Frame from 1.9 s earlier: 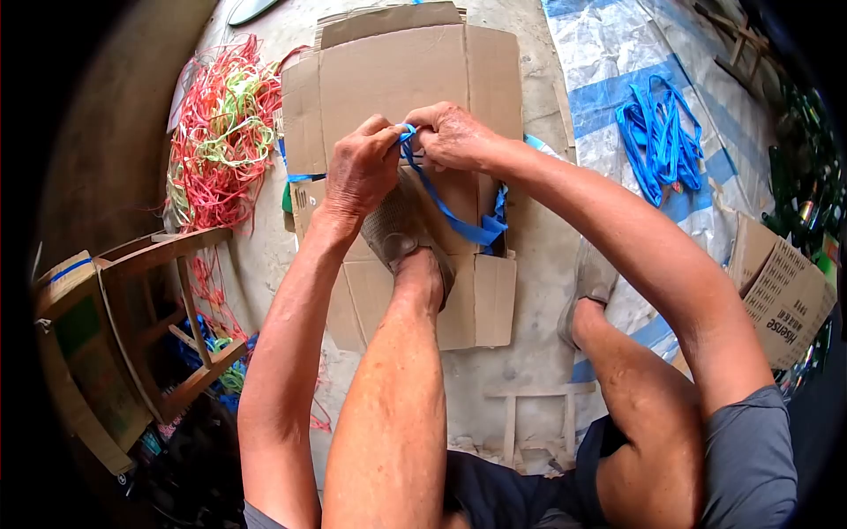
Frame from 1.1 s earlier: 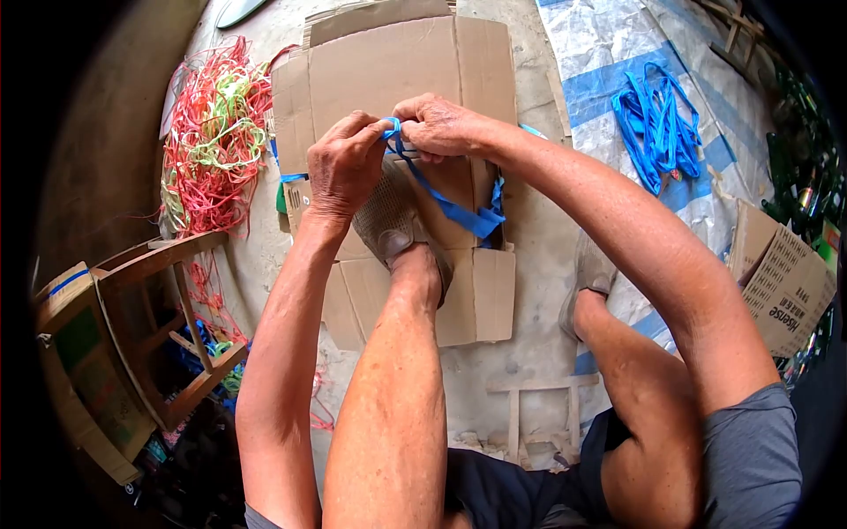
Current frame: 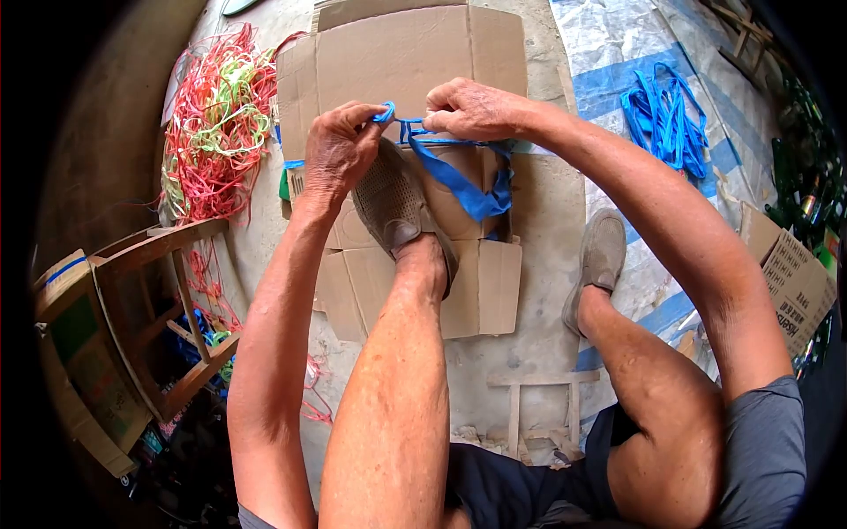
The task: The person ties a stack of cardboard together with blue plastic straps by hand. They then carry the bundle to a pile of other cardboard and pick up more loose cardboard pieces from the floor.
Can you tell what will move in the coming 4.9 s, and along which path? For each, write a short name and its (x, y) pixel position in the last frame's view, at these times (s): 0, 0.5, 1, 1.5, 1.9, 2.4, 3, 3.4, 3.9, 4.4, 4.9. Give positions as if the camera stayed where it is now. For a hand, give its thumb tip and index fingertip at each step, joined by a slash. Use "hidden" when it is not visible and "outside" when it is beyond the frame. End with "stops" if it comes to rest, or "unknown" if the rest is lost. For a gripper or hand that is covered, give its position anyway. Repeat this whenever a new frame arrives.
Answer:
long blue plastic strap: hidden hidden hidden hidden (439, 387) (439, 387) (439, 387) (439, 387) (439, 387) (414, 384) (427, 413)
left hand: (386, 118)/(385, 113) (361, 125)/(354, 132) (349, 134)/(341, 144) (321, 157)/(320, 161) (390, 333)/(383, 321) (398, 461)/(393, 452) (446, 466)/(440, 453) (452, 435)/(448, 421) (430, 393)/(418, 376) (430, 379)/(418, 365) (423, 375)/(422, 372)
right hand: (428, 123)/(451, 121) (469, 142)/(477, 139) (470, 144)/(479, 140) (540, 139)/(540, 137) (662, 310)/(662, 309) (664, 426)/(660, 415) (639, 426)/(637, 423) (637, 431)/(636, 428) (646, 420)/(646, 415) (630, 376)/(630, 366) (597, 382)/(596, 369)

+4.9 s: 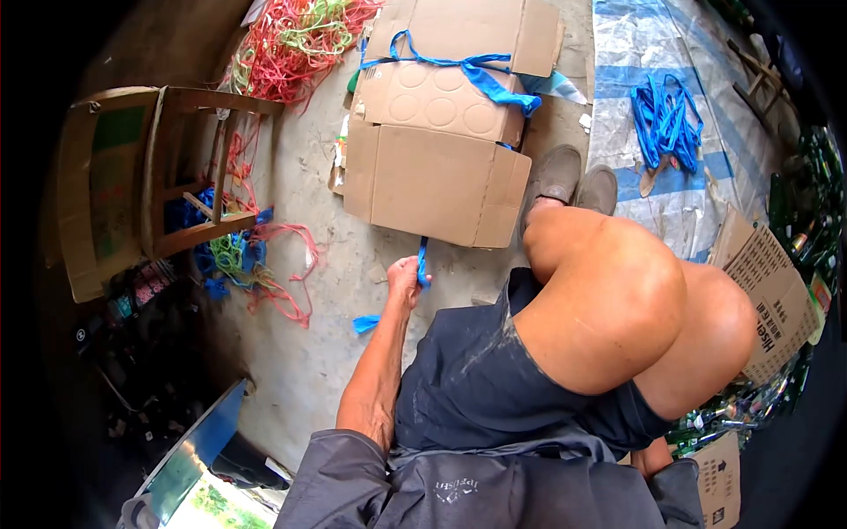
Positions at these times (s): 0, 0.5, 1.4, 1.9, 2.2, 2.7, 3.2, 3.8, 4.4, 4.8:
long blue plastic strap: (422, 268) (429, 277) (421, 263) (437, 249) (443, 245) (467, 213) (486, 192) outside outside outside
bunch of blue plastic straps: (666, 123) (666, 123) (666, 123) (666, 123) (666, 123) (666, 123) (665, 118) (685, 145) (688, 139) (688, 139)
left hand: (420, 261)/(420, 259) (423, 221)/(415, 238) (417, 208)/(408, 214) (424, 178)/(416, 196) (427, 166)/(418, 190) (426, 168)/(414, 191) (428, 167)/(420, 187) (429, 166)/(420, 183) (415, 153)/(417, 175) (423, 143)/(425, 163)
right hand: (577, 295)/(578, 286) (571, 299)/(571, 287) (556, 309)/(556, 291) (591, 308)/(593, 288) (659, 243)/(658, 228) (649, 142)/(657, 136) (657, 138)/(677, 114) (707, 161)/(709, 150) outside outside

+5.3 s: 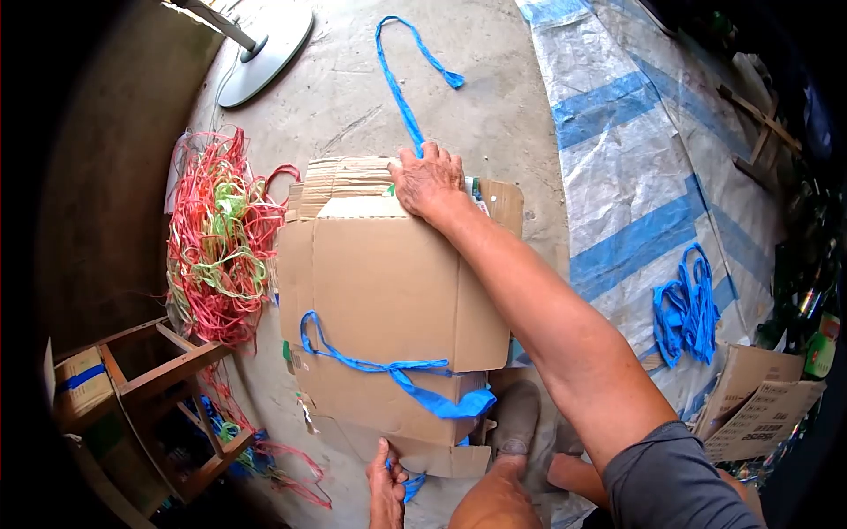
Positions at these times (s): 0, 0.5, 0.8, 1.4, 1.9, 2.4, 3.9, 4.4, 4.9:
stack of flattened cardboard: (390, 324) (390, 324) (390, 324) (390, 324) (392, 321) (416, 319) (506, 328) (517, 320) (512, 314)
long blue plastic strap: (396, 93) (398, 96) (386, 97) (387, 99) (394, 94) (427, 93) (684, 261) (681, 309) (673, 314)
left hand: (381, 439)/(389, 453) (383, 438)/(388, 452) (382, 438)/(390, 451) (383, 438)/(387, 451) (384, 437)/(385, 450) (373, 439)/(371, 453) (364, 368)/(340, 360) (451, 365)/(398, 339) (450, 362)/(400, 337)
right hand: (396, 167)/(408, 159) (400, 160)/(414, 161) (398, 146)/(390, 145) (401, 143)/(387, 134) (399, 139)/(381, 133) (478, 156)/(453, 149) (687, 340)/(688, 330) (657, 355)/(655, 345) (646, 350)/(644, 340)

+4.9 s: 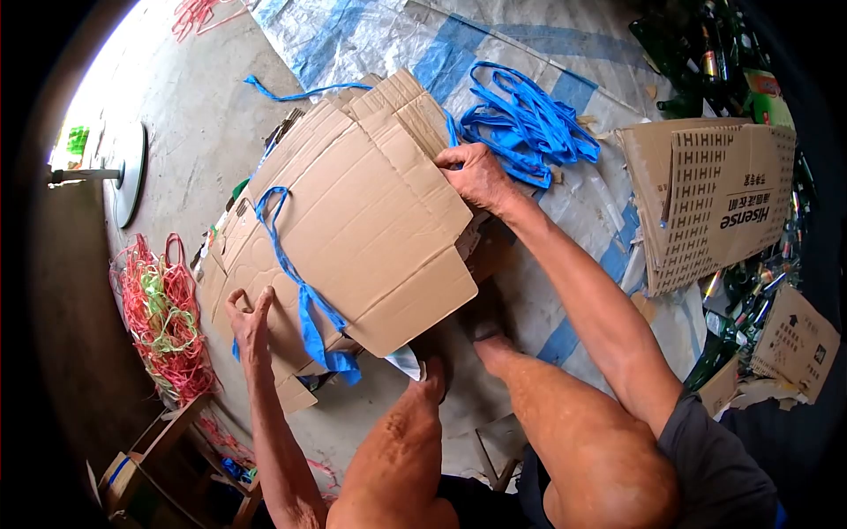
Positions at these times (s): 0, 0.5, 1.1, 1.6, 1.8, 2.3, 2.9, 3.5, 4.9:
long blue plastic strap: (450, 126) (451, 116) (441, 77) (448, 107) (450, 115) (434, 136) (395, 106) (348, 218) (339, 278)
left hand: (268, 288)/(242, 292) (267, 289)/(243, 292) (268, 288)/(242, 292) (266, 288)/(244, 295) (290, 270)/(266, 278) (304, 268)/(273, 274) (305, 266)/(273, 273) (284, 272)/(269, 268) (246, 295)/(258, 291)
right hand: (425, 173)/(429, 168) (431, 146)/(429, 149) (470, 66)/(456, 71) (457, 151)/(463, 132) (440, 154)/(443, 144) (429, 185)/(419, 168) (376, 125)/(373, 122) (267, 297)/(256, 272) (309, 344)/(321, 334)

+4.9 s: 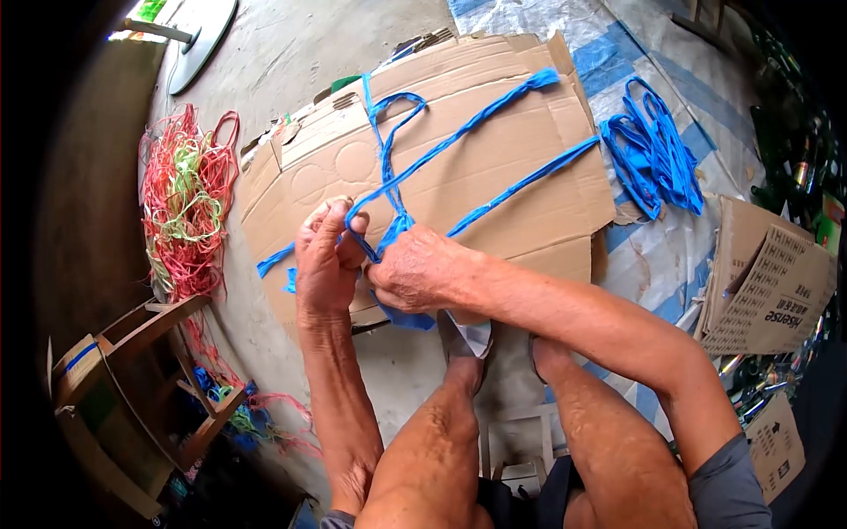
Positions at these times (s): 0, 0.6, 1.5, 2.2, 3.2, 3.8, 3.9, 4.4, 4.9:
long blue plastic strap: (463, 225) (361, 246) (337, 227) (323, 220) (332, 231) (333, 224) (337, 222) (376, 174) (382, 168)
left hand: (338, 200)/(353, 201) (299, 209)/(322, 226) (214, 228)/(234, 213) (207, 232)/(209, 209) (216, 241)/(211, 220) (235, 233)/(233, 207) (244, 229)/(245, 205) (357, 180)/(352, 174) (373, 186)/(370, 185)
right hand: (387, 287)/(404, 280) (376, 259)/(394, 256) (434, 231)/(457, 221) (413, 194)/(407, 189) (377, 242)/(383, 213) (361, 182)/(368, 189) (372, 168)/(375, 170) (387, 168)/(395, 161) (395, 176)/(409, 174)

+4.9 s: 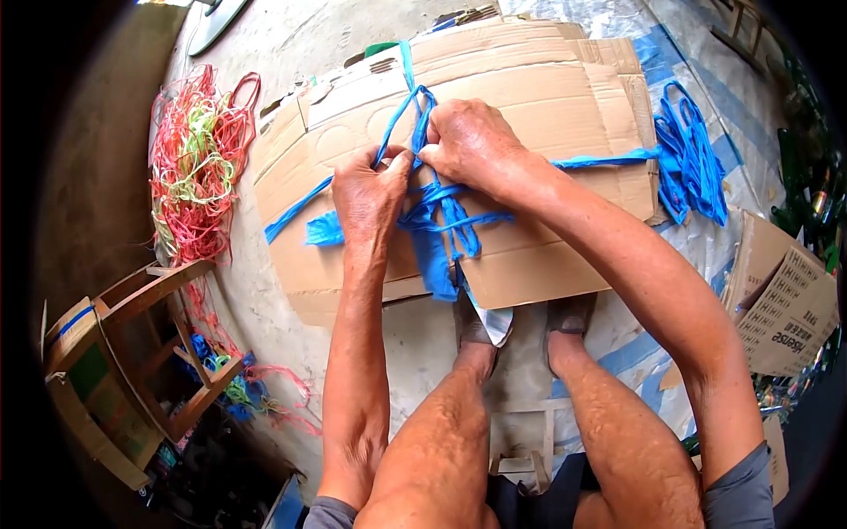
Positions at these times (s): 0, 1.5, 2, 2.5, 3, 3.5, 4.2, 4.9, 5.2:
long blue plastic strap: (418, 135) (425, 134) (425, 134) (418, 130) (422, 140) (426, 145) (491, 116) (535, 124) (525, 135)
left hand: (406, 153)/(402, 153) (414, 157)/(414, 152) (414, 159)/(414, 151) (420, 167)/(426, 159) (424, 165)/(423, 161) (425, 162)/(426, 158) (415, 155)/(418, 171) (431, 154)/(426, 151) (435, 156)/(428, 148)
right hand: (432, 145)/(446, 145) (438, 160)/(442, 154) (430, 160)/(446, 167) (431, 167)/(439, 167) (441, 162)/(438, 162) (443, 158)/(453, 173) (648, 85)/(656, 107) (779, 86)/(778, 89) (691, 65)/(688, 53)

